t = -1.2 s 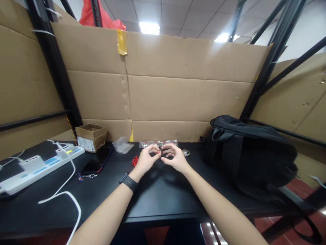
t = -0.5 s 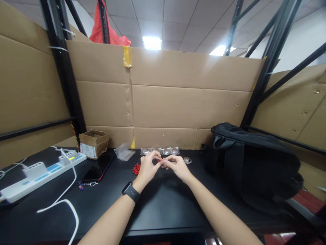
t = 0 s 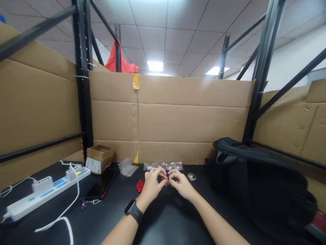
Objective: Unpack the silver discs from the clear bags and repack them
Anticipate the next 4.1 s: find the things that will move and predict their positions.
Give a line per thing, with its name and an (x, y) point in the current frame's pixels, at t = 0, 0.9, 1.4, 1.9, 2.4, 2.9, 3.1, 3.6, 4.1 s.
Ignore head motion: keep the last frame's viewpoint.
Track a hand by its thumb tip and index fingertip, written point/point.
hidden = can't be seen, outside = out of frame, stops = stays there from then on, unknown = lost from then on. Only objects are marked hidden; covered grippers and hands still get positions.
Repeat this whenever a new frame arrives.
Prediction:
silver disc: (168, 180) (171, 191) (175, 184) stops
silver disc: (192, 176) (192, 176) (192, 176) (191, 176) (191, 176) (192, 175) (185, 170) (171, 177) (170, 178)
small red plastic piece: (166, 178) (169, 185) (176, 181) (176, 183) (176, 183) (176, 183) (176, 183) hidden hidden
small red plastic piece: hidden hidden hidden hidden (157, 178) (163, 182) (164, 178) (166, 178) hidden
left hand: (167, 179)/(167, 176) (169, 190)/(171, 187) (142, 179)/(145, 179) (147, 181)/(147, 183) (155, 176)/(158, 174) (162, 180)/(160, 181) (165, 178)/(162, 180) (168, 180)/(167, 177) (167, 177)/(167, 177)
right hand: (168, 180)/(168, 183) (172, 184)/(172, 186) (177, 178)/(176, 180) (189, 181)/(188, 172) (191, 179)/(188, 173) (192, 180)/(188, 172) (182, 176)/(180, 166) (169, 185)/(168, 171) (168, 185)/(169, 171)

